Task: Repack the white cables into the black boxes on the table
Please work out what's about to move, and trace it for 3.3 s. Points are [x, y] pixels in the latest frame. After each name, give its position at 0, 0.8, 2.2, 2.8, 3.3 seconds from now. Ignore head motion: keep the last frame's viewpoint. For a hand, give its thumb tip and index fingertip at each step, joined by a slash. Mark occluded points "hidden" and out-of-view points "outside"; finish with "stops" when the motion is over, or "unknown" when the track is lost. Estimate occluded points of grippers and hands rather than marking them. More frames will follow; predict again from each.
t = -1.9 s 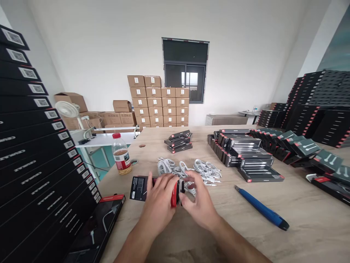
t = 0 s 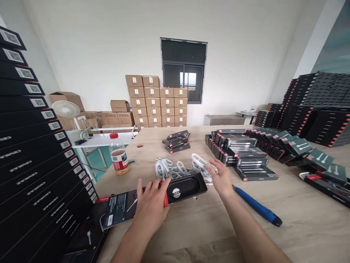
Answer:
black cable box with red stripe: [139, 203] [158, 193] [173, 198] [177, 202] [176, 202]
left hand: [162, 201]/[170, 180] [177, 194]/[175, 170] [166, 185]/[164, 180] [167, 193]/[172, 184] [163, 191]/[172, 189]
right hand: [207, 164]/[207, 164] [184, 181]/[181, 186] [186, 190]/[184, 177] [190, 189]/[190, 183] [188, 192]/[180, 188]

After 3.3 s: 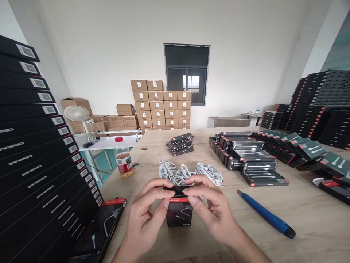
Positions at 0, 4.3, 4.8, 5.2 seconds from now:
left hand: [167, 196]/[176, 195] [184, 203]/[190, 206] [184, 203]/[190, 206] [184, 203]/[188, 208]

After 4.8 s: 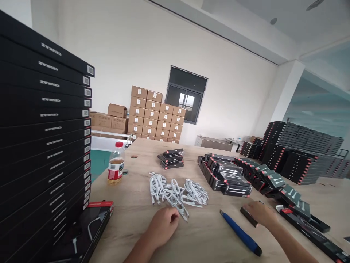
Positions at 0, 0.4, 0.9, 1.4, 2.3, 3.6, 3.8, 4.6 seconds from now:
black cable box with red stripe: hidden hidden [184, 219] [163, 205] [153, 200] [162, 213] [166, 223] [157, 193]
blue utility knife: [241, 233] [241, 233] [241, 233] [233, 227] [177, 208] [181, 202] [175, 208] [181, 204]
left hand: [174, 218]/[179, 222] [175, 218]/[178, 224] [180, 209]/[190, 208] [153, 189]/[171, 191] [144, 187]/[160, 186] [159, 192]/[173, 206] [164, 198]/[177, 213] [164, 197]/[162, 183]

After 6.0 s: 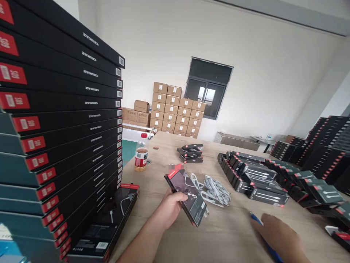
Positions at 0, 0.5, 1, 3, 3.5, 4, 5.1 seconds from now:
black cable box with red stripe: [186, 195] [189, 190] [198, 196] [237, 252] [198, 207] [193, 218] [181, 196]
clear plastic wrap: hidden hidden hidden hidden [204, 211] [196, 213] hidden
left hand: [187, 196]/[189, 183] [188, 194]/[190, 185] [199, 200]/[200, 192] outside [202, 192]/[204, 202] [195, 190]/[199, 193] [170, 175]/[173, 175]
right hand: [249, 214]/[256, 225] [192, 199]/[188, 195] [205, 194]/[205, 212] unknown

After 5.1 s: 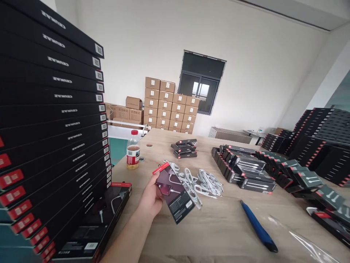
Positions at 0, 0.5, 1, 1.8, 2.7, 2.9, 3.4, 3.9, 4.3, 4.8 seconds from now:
black cable box with red stripe: [174, 192] [181, 203] [176, 198] [173, 186] [170, 193] [169, 193] [170, 195] [161, 194] stops
left hand: [162, 172]/[166, 172] [175, 176]/[178, 177] [175, 173]/[173, 170] [189, 195]/[182, 170] [182, 207]/[197, 189] [180, 209]/[197, 191] [181, 213]/[197, 192] [178, 202]/[190, 184] [179, 201]/[190, 183] [182, 199]/[191, 182]

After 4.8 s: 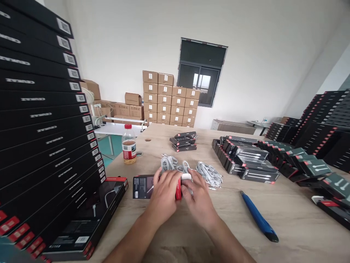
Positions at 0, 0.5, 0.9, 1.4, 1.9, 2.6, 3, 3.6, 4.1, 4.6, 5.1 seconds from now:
black cable box with red stripe: [156, 187] [154, 185] [151, 194] [151, 202] [150, 202] [150, 202] [152, 201] [163, 188] [186, 192] stops
coiled white cable: hidden [191, 180] [189, 183] [188, 186] [184, 190] [187, 193] [207, 172] hidden hidden hidden hidden
left hand: [176, 192]/[185, 175] [174, 188]/[180, 167] [173, 194]/[180, 173] [183, 194]/[182, 182] [183, 190]/[178, 198] [183, 190]/[185, 189] [180, 205]/[181, 183] [186, 194]/[186, 165] [195, 207]/[193, 174] [193, 208]/[190, 181] [189, 207]/[188, 182]
right hand: [183, 186]/[179, 185] [210, 170]/[212, 175] [201, 180]/[200, 179] [199, 179]/[198, 182] [188, 186]/[187, 189] [194, 181]/[195, 186] [214, 169]/[215, 166] [191, 177]/[186, 171] [197, 183]/[196, 188] [198, 179]/[199, 188] [197, 178]/[199, 189]

